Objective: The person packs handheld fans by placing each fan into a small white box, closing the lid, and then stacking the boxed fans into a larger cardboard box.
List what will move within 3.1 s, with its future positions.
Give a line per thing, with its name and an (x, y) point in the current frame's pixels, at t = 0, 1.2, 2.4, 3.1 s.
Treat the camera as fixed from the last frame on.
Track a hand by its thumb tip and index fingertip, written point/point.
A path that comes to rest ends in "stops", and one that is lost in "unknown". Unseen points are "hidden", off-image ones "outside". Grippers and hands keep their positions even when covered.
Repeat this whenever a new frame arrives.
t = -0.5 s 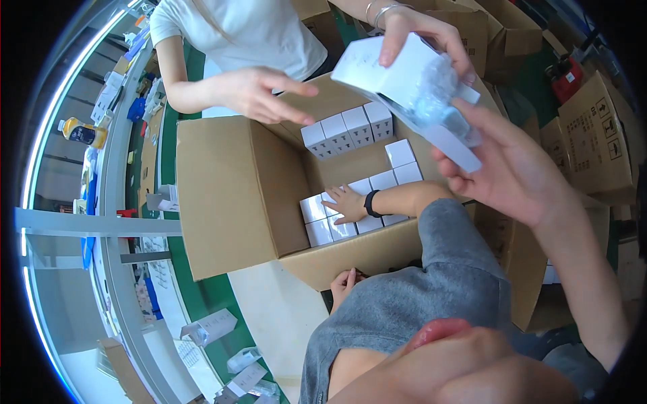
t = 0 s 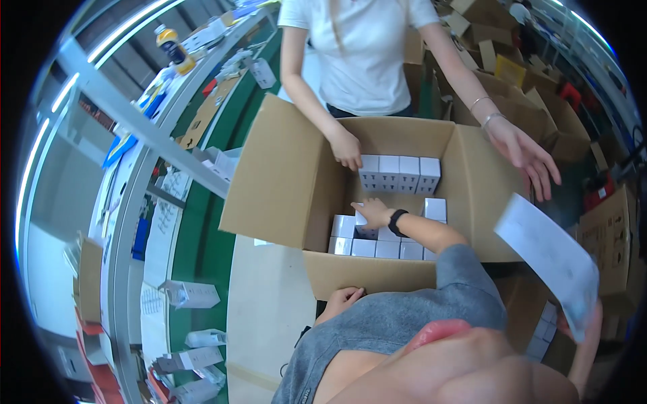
small white fan box: (365, 221) (289, 389) (265, 328) (265, 331)
left hand: (363, 291)/(364, 298) (288, 392)/(290, 353) (259, 331)/(252, 324) (267, 341)/(257, 336)
right hand: (364, 228)/(355, 206) (296, 380)/(269, 375) (238, 314)/(221, 300) (296, 327)/(285, 327)

